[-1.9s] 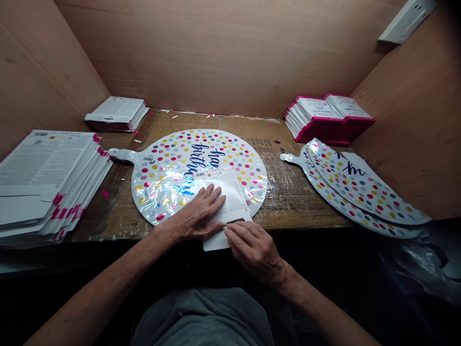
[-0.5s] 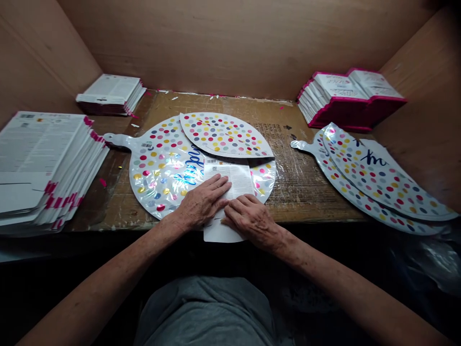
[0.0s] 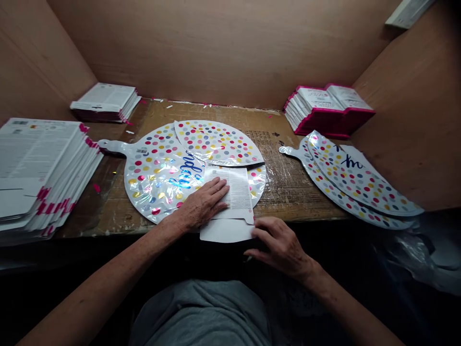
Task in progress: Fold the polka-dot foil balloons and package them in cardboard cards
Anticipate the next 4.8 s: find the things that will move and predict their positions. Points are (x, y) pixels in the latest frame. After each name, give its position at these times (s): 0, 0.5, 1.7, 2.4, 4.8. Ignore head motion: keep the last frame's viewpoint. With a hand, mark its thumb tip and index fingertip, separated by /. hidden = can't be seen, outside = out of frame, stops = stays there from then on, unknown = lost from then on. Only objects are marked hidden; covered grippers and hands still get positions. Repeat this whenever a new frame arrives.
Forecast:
white cardboard card sleeve: (229, 202) (220, 194) (177, 168) (97, 91) (97, 91)
polka-dot foil balloon: (218, 144) (218, 144) (218, 144) (208, 136) (213, 164)
left hand: (226, 205)/(230, 191) (215, 227)/(214, 225) (170, 183)/(173, 183) (144, 128)/(139, 120) (230, 169)/(224, 155)
right hand: (246, 251)/(252, 239) (233, 222)/(230, 219) (177, 190)/(185, 192) (227, 146)/(232, 153) (238, 143)/(242, 140)

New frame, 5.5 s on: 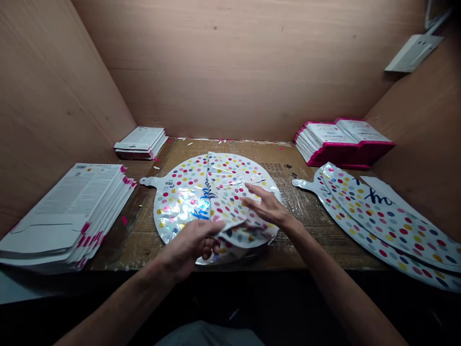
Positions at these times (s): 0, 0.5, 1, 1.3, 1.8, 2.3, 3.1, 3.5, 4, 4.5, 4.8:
polka-dot foil balloon: (236, 200) (226, 196) (230, 162) (231, 166) (224, 211) (217, 180) (211, 178) (228, 190) (192, 224) (187, 206) (188, 201)
left hand: (232, 224)/(227, 239) (220, 198)/(223, 195) (208, 175)/(206, 186) (206, 176)/(205, 182) (199, 217)/(207, 221) (191, 193)/(193, 196) (204, 191)/(195, 179) (212, 204)/(210, 185) (183, 245)/(190, 237) (182, 212)/(174, 210) (168, 210)/(165, 209)
right hand: (243, 203)/(243, 188) (260, 224)/(244, 215) (263, 153)/(255, 156) (266, 172)/(266, 179) (261, 216)/(254, 183) (253, 183)/(256, 195) (238, 195)/(231, 182) (241, 213)/(237, 205) (226, 241)/(214, 234) (193, 212)/(196, 197) (187, 223)/(180, 219)

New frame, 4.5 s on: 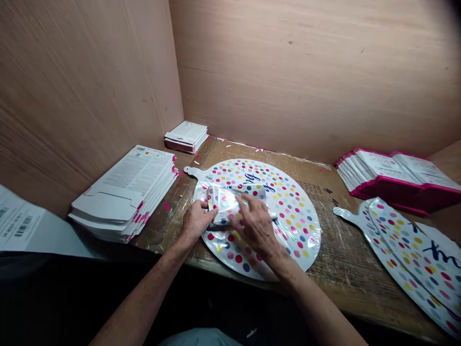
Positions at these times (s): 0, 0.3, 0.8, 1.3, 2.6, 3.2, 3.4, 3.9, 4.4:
polka-dot foil balloon: (232, 206) (235, 202) (228, 204) (226, 203) (268, 256) (240, 256) (237, 255) (242, 247) (257, 235)
white cardboard card sleeve: (126, 181) (126, 181) (126, 181) (126, 181) hidden (215, 210) (212, 206) (220, 195) (241, 180)
left hand: (217, 209)/(209, 206) (209, 204)/(204, 203) stops
right hand: (232, 212)/(236, 199) (224, 222)/(216, 216) (243, 198)/(246, 205) (225, 195)/(227, 187) (264, 229)/(264, 235) (235, 230)/(242, 237) (230, 231)/(235, 234) (243, 219)/(249, 222) (272, 210)/(273, 213)

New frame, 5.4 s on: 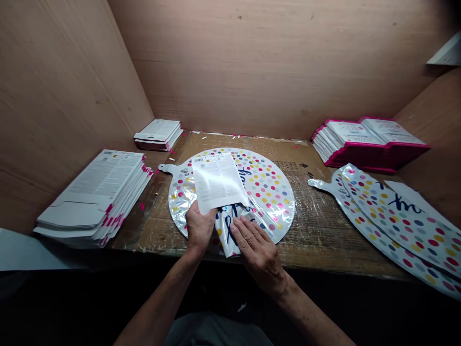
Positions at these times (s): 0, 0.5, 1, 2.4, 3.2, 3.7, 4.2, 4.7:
polka-dot foil balloon: (233, 229) (219, 229) hidden hidden hidden hidden hidden hidden
white cardboard card sleeve: (218, 182) (204, 182) (215, 195) (245, 227) (245, 218) (216, 190) (186, 165) (157, 131)
left hand: (220, 205)/(211, 201) (174, 192)/(214, 182) (199, 191)/(223, 195) (247, 228)/(252, 215) (236, 242)/(224, 229) (215, 206)/(213, 205) (163, 169)/(165, 181) (147, 135)/(149, 135)
right hand: (244, 245)/(230, 227) (230, 242)/(217, 226) unknown

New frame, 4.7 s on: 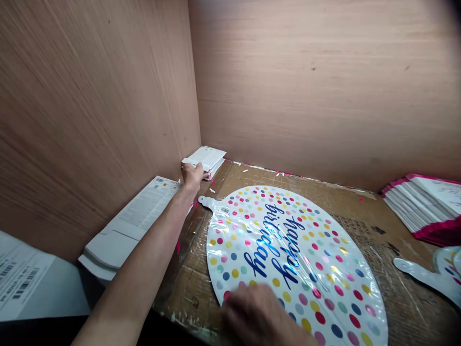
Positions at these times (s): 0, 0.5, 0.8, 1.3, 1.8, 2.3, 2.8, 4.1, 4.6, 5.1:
polka-dot foil balloon: (285, 259) (290, 261) (294, 266) (293, 267) (288, 270) (327, 272) (297, 269) (315, 231) (306, 222) (304, 224)
left hand: (200, 165)/(200, 164) (217, 259)/(213, 266) (215, 262)/(208, 273) (222, 225)/(217, 223) (283, 292)/(260, 290) outside/(333, 345) (308, 295)/(295, 267) (285, 195)/(286, 205) (277, 226)/(269, 235) (267, 226)/(263, 221)
right hand: (225, 303)/(229, 316) (204, 221)/(204, 221) (211, 223)/(214, 222) (232, 217)/(229, 223) (337, 250)/(343, 248) outside/(393, 290) outside/(358, 340) (365, 251)/(358, 260) (347, 236)/(351, 251) (331, 216)/(335, 229)

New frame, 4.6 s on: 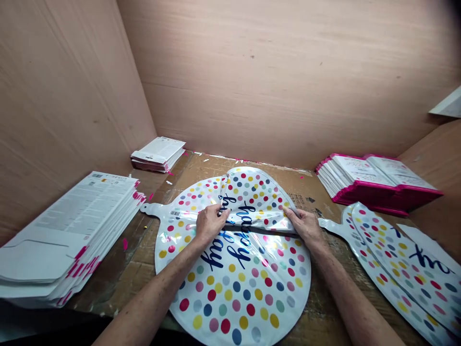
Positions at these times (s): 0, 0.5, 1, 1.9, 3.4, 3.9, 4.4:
polka-dot foil balloon: (258, 204) (257, 206) (255, 205) (300, 192) (233, 226) (237, 250) (233, 233)
left hand: (229, 210)/(222, 219) (222, 212)/(219, 207) (243, 201)/(235, 187) (250, 204)/(243, 209) (206, 235)/(199, 228) (212, 252)/(221, 248) (211, 237)/(211, 230)
right hand: (284, 210)/(289, 222) (275, 196)/(279, 206) (275, 197)/(279, 201) (319, 224)/(316, 221) (218, 249)/(215, 240) (258, 256)/(249, 257) (234, 217)/(241, 210)

